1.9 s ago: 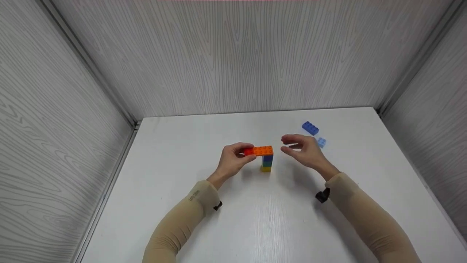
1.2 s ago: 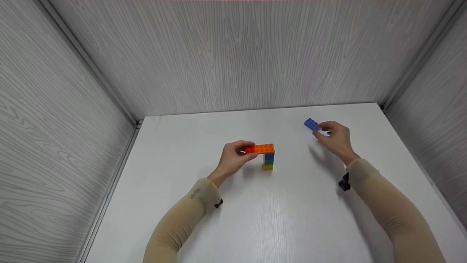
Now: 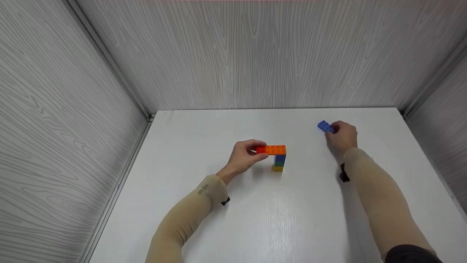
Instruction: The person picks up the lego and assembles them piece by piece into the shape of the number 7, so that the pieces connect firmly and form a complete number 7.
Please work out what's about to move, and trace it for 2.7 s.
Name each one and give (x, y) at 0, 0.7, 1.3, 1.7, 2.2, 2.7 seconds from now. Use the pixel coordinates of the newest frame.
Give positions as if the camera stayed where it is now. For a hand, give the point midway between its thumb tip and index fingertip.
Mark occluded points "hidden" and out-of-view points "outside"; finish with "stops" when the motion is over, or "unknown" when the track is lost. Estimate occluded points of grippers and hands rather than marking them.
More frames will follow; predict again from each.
long blue lego brick: (326, 127) (324, 128) (317, 130) (305, 133) (292, 134) (276, 144)
right hand: (326, 127) (325, 125) (317, 127) (306, 130) (293, 131) (278, 140)

